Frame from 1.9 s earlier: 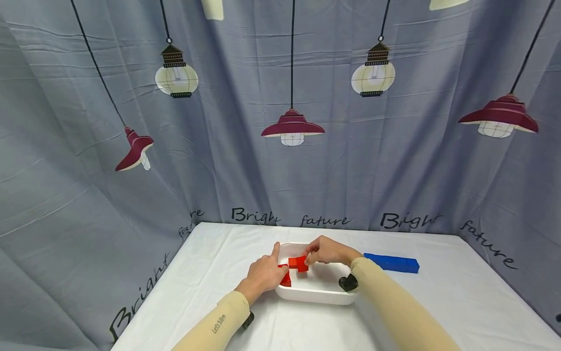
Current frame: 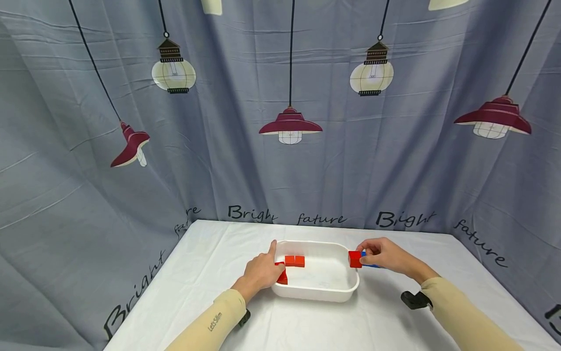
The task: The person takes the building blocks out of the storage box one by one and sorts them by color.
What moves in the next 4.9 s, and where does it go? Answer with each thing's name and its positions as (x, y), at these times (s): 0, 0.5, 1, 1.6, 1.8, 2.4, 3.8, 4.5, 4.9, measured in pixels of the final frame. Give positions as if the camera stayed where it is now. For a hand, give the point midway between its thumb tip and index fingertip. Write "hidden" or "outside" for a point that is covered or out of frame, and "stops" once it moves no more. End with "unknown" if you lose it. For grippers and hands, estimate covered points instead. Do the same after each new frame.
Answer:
red cube block: (355, 259) (369, 266) (370, 277) (371, 284) stops
right hand: (367, 259) (380, 265) (381, 275) (381, 281) (381, 282) (376, 271) (324, 255) (305, 258) (299, 259)

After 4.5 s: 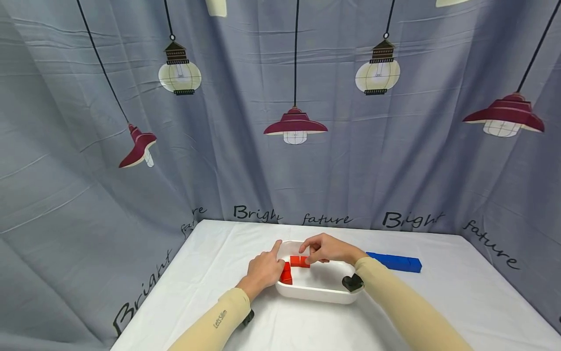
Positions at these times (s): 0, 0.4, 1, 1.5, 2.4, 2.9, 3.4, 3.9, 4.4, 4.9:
red cube block: (287, 268) (287, 268) (287, 268) (287, 268) (287, 268) (288, 267) (291, 265) (298, 260) (313, 256) (328, 256)
right hand: (311, 258) (304, 259) (299, 264) (298, 266) (298, 268) (299, 267) (303, 263) (310, 258) (325, 254) (339, 253)

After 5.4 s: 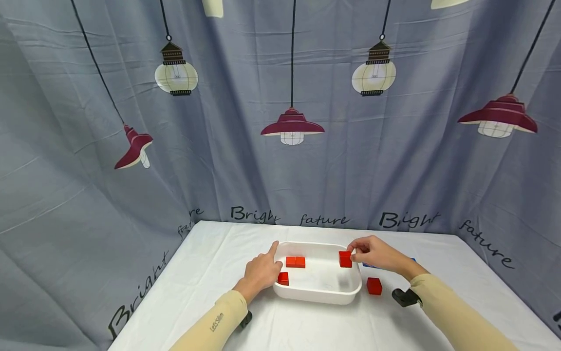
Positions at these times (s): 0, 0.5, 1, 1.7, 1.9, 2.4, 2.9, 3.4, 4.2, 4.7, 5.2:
red cube block: (345, 259) (365, 264) (381, 271) (390, 282) stops
right hand: (358, 257) (377, 262) (393, 269) (404, 281) (402, 283) (399, 285) (397, 285) (393, 278) (360, 263) (338, 258) (321, 260)

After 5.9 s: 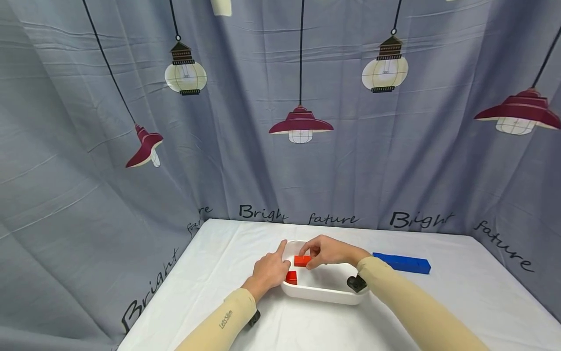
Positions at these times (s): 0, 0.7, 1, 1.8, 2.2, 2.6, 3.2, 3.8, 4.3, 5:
red cube block: (291, 278) (291, 278) (291, 278) (292, 277) (291, 277) (293, 276) (302, 269) (316, 262) (334, 258) (368, 263)
right hand: (311, 263) (303, 268) (303, 271) (302, 278) (302, 279) (304, 278) (313, 268) (327, 261) (345, 258) (380, 263)

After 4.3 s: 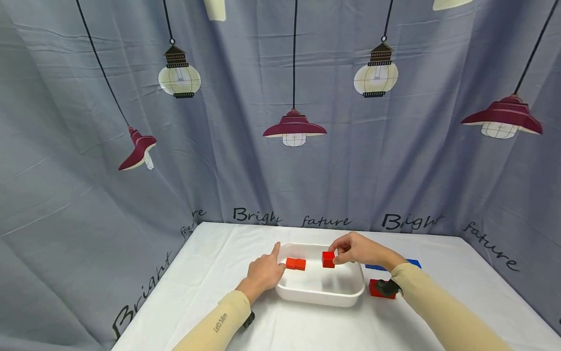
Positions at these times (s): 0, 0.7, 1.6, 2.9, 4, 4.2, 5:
red cube block: (328, 259) (360, 264) (392, 271) (403, 287) (401, 289) stops
right hand: (339, 259) (372, 263) (403, 269) (414, 285) (407, 288) (405, 289) (401, 289)

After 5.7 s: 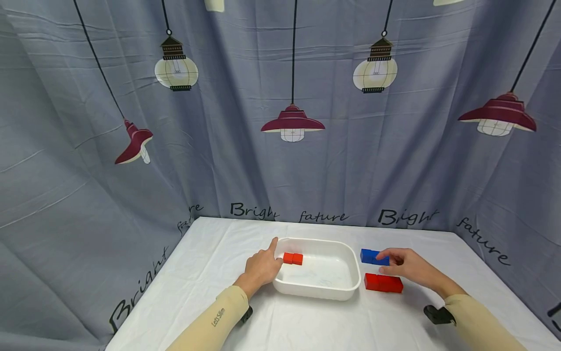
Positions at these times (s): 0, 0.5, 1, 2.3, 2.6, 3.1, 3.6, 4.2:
right hand: (384, 265) (358, 253) (333, 248) (306, 256) (307, 258) (308, 262) stops

